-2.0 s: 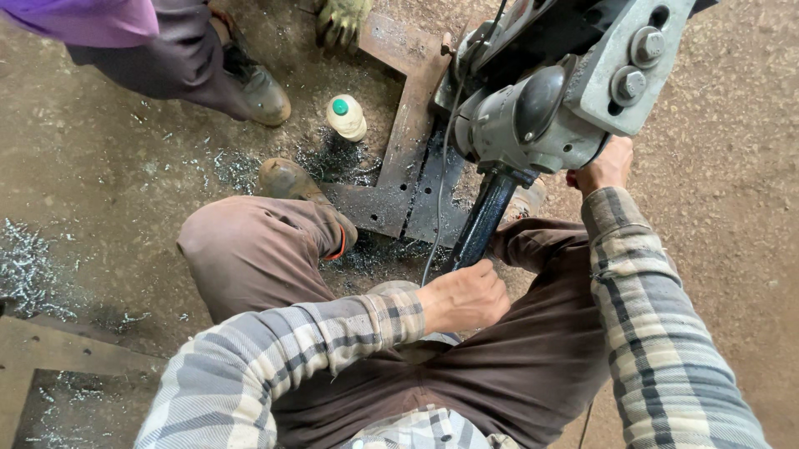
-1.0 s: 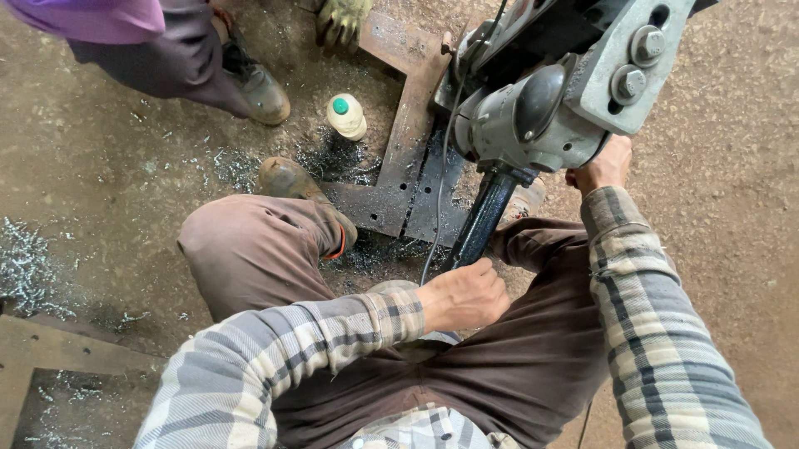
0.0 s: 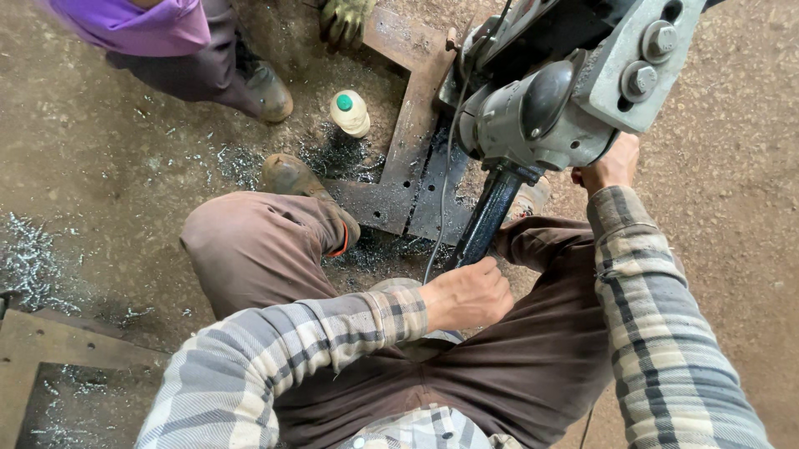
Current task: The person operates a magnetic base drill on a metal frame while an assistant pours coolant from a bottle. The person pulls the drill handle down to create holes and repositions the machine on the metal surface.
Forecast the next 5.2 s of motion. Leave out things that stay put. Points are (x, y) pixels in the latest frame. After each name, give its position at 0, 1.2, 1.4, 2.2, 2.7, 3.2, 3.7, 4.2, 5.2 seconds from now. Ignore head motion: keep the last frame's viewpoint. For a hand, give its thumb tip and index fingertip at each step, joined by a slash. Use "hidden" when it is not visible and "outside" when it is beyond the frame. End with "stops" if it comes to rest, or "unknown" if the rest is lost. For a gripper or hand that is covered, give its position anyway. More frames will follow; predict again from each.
right hand: (590, 126)/(580, 139) (589, 121)/(575, 124) stops

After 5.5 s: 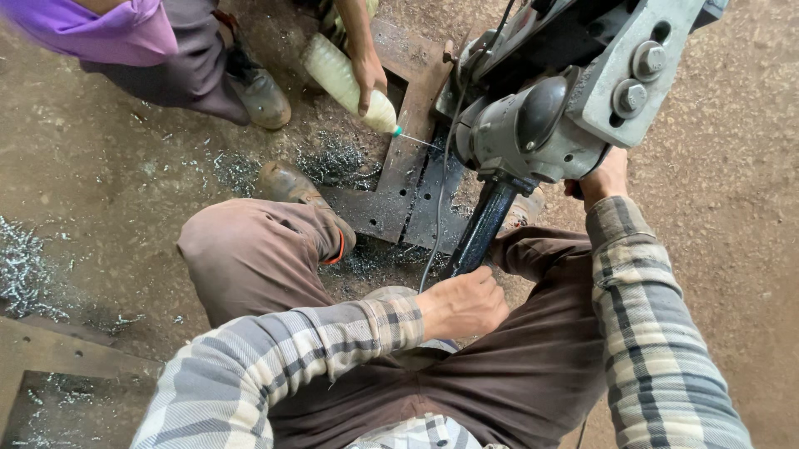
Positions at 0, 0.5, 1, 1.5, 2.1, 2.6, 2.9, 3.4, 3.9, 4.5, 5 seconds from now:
right hand: (590, 124)/(574, 127) (595, 124)/(576, 131) (594, 122)/(574, 131) (590, 122)/(573, 121) (595, 122)/(574, 129) (595, 124)/(575, 130) (593, 125)/(574, 135) (587, 131)/(579, 129) (576, 137)/(570, 149) (579, 136)/(572, 146) (585, 133)/(576, 138)

